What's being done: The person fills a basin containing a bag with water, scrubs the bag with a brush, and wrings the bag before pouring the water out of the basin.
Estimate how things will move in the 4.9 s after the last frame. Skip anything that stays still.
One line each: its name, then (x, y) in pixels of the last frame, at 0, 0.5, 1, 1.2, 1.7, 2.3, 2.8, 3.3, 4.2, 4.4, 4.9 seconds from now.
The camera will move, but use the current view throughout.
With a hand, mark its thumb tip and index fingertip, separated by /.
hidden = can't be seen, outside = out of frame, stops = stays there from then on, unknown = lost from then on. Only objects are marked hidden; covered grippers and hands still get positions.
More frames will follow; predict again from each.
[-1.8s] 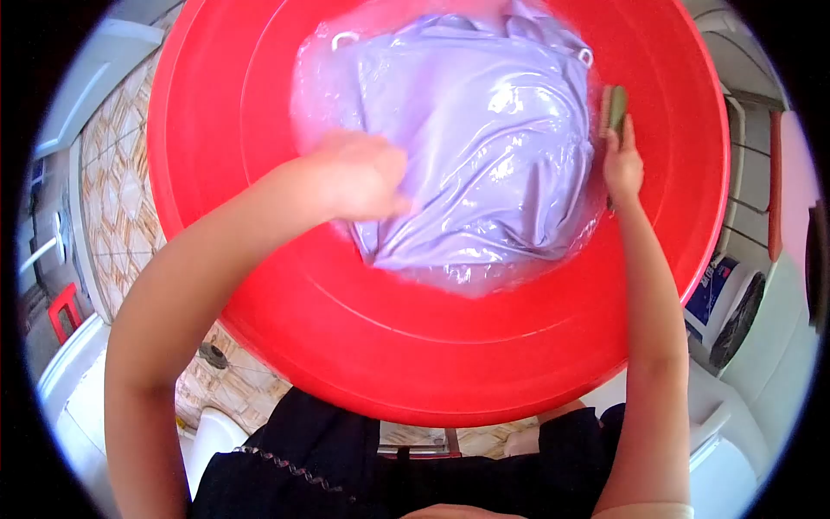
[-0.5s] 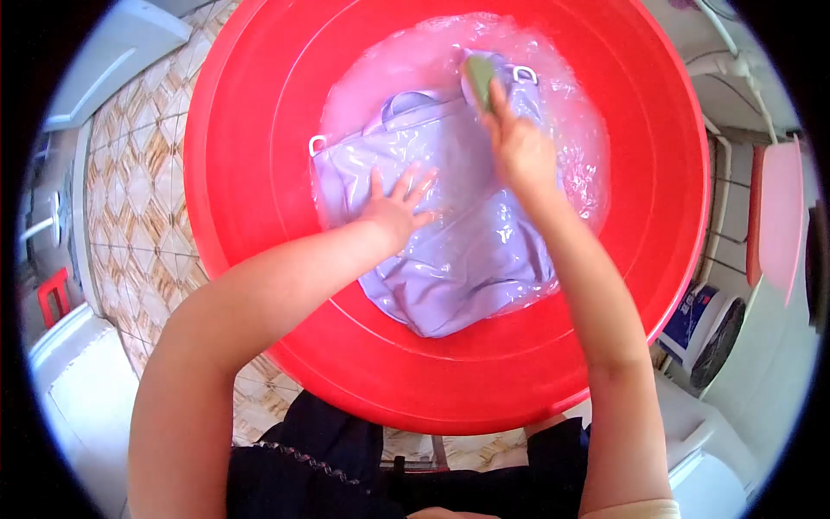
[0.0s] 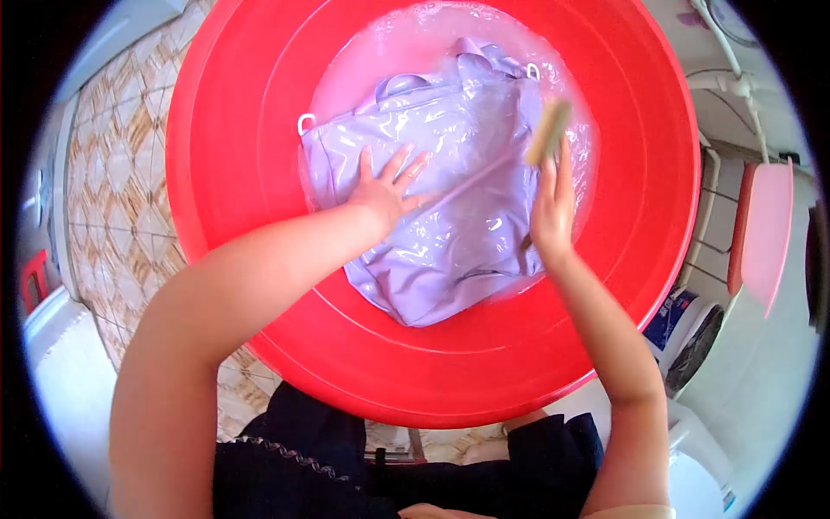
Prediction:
lavender fabric bag: (434, 188) (437, 177) (441, 167) (430, 171) (426, 165) (662, 427) (656, 516) (704, 512) hidden hidden (791, 298)
green scrub brush: (545, 162) (551, 185) (571, 179) (558, 186) (504, 188) hidden hidden hidden hidden hidden hidden
left hand: (383, 233)/(430, 193) (388, 235)/(431, 185) (398, 242)/(430, 187) (418, 305)/(436, 262) (409, 242)/(415, 237) unknown
right hand: (548, 162)/(566, 136) (550, 185)/(566, 168) (559, 178)/(582, 182) (540, 193)/(561, 196) (513, 219)/(525, 206) unknown

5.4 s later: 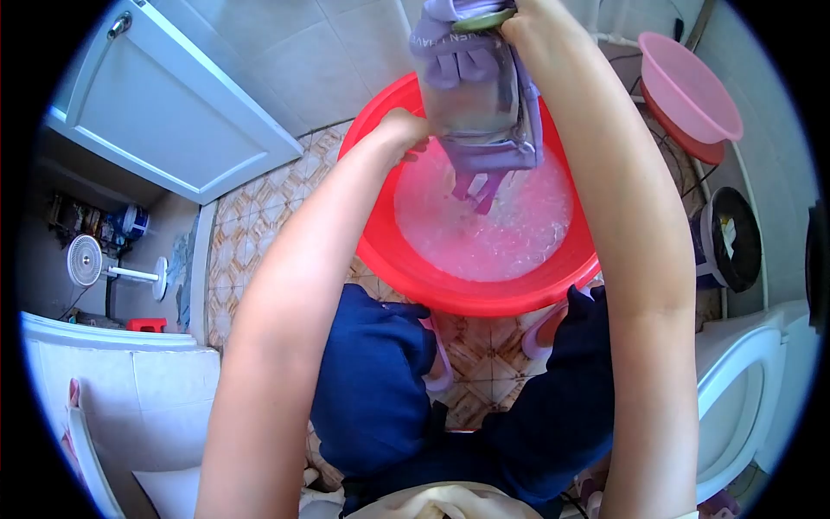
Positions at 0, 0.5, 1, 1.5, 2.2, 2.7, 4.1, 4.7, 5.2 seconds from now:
lavender fabric bag: (477, 88) (466, 82) (458, 64) (490, 76) (480, 79) (478, 87) (469, 88) (486, 116) (469, 100)
green scrub brush: (485, 21) outside outside outside (560, 6) (557, 19) (473, 11) (560, 14) (607, 23)
left hand: (447, 128)/(434, 132) (499, 114)/(495, 131) (494, 96)/(499, 105) (506, 126)/(495, 136) (447, 136)/(427, 91) (410, 142)/(414, 131) (395, 104)/(390, 61) (442, 88)/(425, 63) (349, 52)/(359, 52)
right hand: outside outside outside outside outside outside (500, 25)/(487, 25) (485, 25)/(481, 24) outside

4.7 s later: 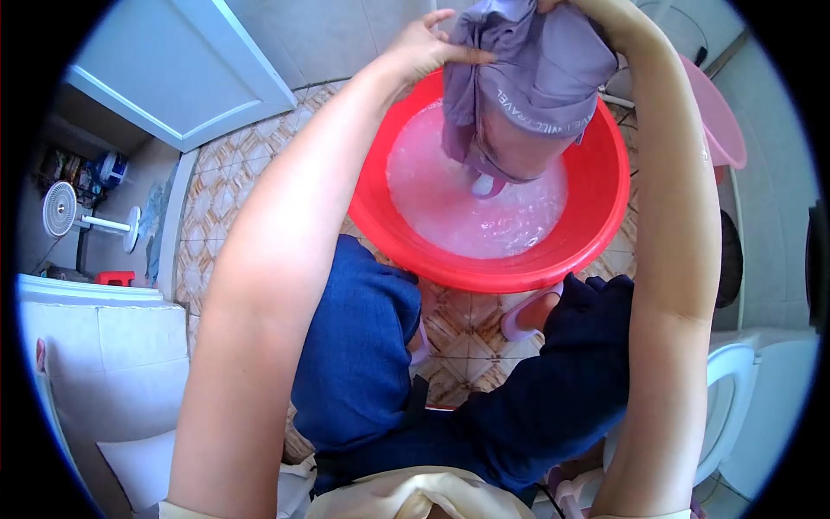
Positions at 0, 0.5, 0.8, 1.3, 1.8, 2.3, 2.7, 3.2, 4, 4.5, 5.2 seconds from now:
lavender fabric bag: (521, 88) (500, 70) (503, 72) (522, 94) (497, 90) (448, 104) (434, 113) (475, 128) (450, 160) stops
green scrub brush: (613, 14) (649, 34) (656, 17) (635, 36) (612, 57) (589, 78) (563, 155) (557, 181) (556, 181) (482, 155) (562, 181)
left hand: (479, 52)/(462, 26) outside/(395, 1) outside (497, 98)/(493, 58) outside/(444, 6) outside/(399, 5) (378, 19)/(394, 19) (435, 65)/(442, 72) (467, 177)/(465, 144) (461, 186)/(455, 167) (467, 170)/(463, 175)
right hand: (551, 3)/(543, 1) (638, 1)/outside outside outside outside (575, 67)/(569, 68) (550, 153)/(553, 161) (550, 174)/(551, 181) (555, 187)/(561, 181) (476, 159)/(471, 153) (554, 180)/(556, 177)

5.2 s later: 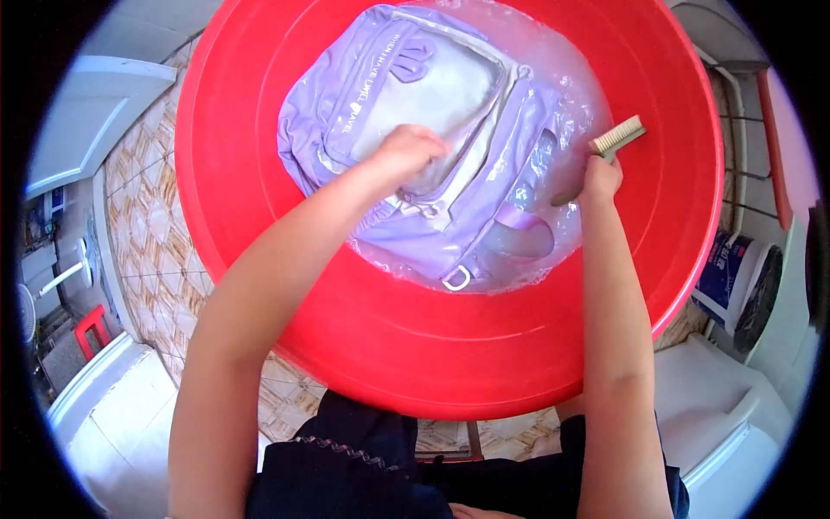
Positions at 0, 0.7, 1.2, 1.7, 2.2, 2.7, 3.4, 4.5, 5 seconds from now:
lavender fabric bag: (421, 140) (416, 139) (418, 142) (412, 148) (414, 140) (417, 128) (430, 144) (437, 146) (393, 205)
green scrub brush: (603, 156) (596, 152) (474, 150) (490, 177) (527, 153) (487, 137) (501, 85) (545, 131) (562, 185)
left hand: (450, 151)/(444, 157) (455, 156)/(440, 150) (410, 78)/(429, 78) (467, 139)/(456, 139) (437, 106)/(432, 104) (468, 136)/(465, 130) (417, 88)/(414, 96) (420, 119)/(393, 112) (388, 97)/(383, 91)
right hand: (591, 154)/(593, 144) (583, 155)/(581, 143) (462, 152)/(469, 118) (494, 194)/(487, 168) (529, 142)/(545, 111) (472, 174)/(476, 170) (505, 105)/(499, 75) (535, 123)/(541, 127) (554, 171)/(547, 173)

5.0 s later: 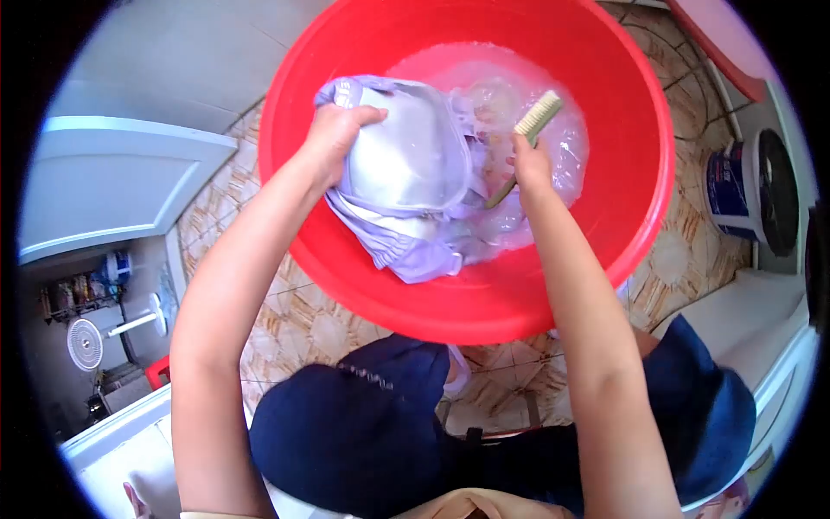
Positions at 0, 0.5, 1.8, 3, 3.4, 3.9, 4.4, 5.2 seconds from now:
lavender fabric bag: (405, 171) (296, 61) (335, 125) (317, 135) (291, 133) (276, 131) (242, 155) (214, 172)
green scrub brush: (525, 143) (524, 261) (533, 331) (556, 312) (558, 312) (595, 340) hidden hidden
large red plastic basin: (467, 149) (467, 149) (467, 149) (467, 149) (467, 149) (474, 155) (527, 95) (536, 89)
left hand: (384, 113)/(384, 113) outside (178, 66)/(195, 55) (170, 76)/(183, 36) (154, 83)/(169, 53) (147, 94)/(164, 72) (122, 120)/(131, 101) (107, 159)/(116, 130)
right hand: (511, 133)/(515, 140) (524, 245)/(513, 240) (513, 328)/(525, 316) (547, 299)/(547, 289) (548, 298)/(544, 289) (589, 320)/(591, 309) unknown

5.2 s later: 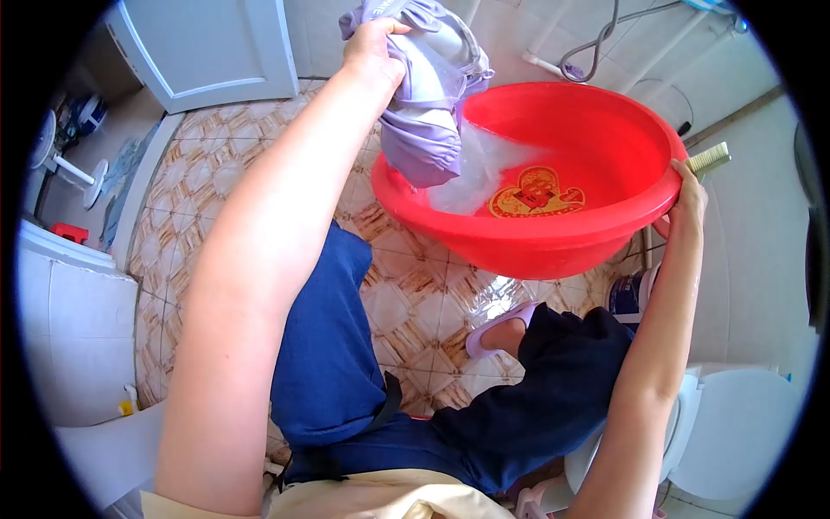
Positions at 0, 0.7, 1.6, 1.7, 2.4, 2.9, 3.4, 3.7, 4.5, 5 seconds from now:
lavender fabric bag: (425, 91) (407, 106) (411, 79) (411, 80) (414, 76) (414, 72) (412, 71) (412, 67) (416, 52) (420, 49)
green scrub brush: (694, 169) (675, 97) (684, 110) (682, 108) (684, 117) (680, 117) (682, 110) hidden hidden hidden
large red plastic basin: (529, 179) (522, 169) (527, 165) (527, 165) (524, 164) (528, 164) (522, 162) (524, 163) (546, 160) (555, 159)
left hand: (405, 23)/(401, 16) (391, 30)/(395, 20) (396, 29)/(389, 19) (398, 29)/(387, 18) (402, 32)/(392, 18) (400, 30)/(388, 16) (401, 30)/(389, 19) (400, 30)/(387, 16) (412, 30)/(397, 17) (408, 37)/(379, 33)
right hand: (672, 158)/(673, 165) (644, 97)/(653, 108) (656, 108)/(657, 116) (657, 111)/(657, 117) (655, 108)/(651, 115) (656, 110)/(652, 116) (656, 106)/(663, 106) (655, 100)/(664, 98) (657, 87)/(665, 81) (666, 78)/(675, 76)

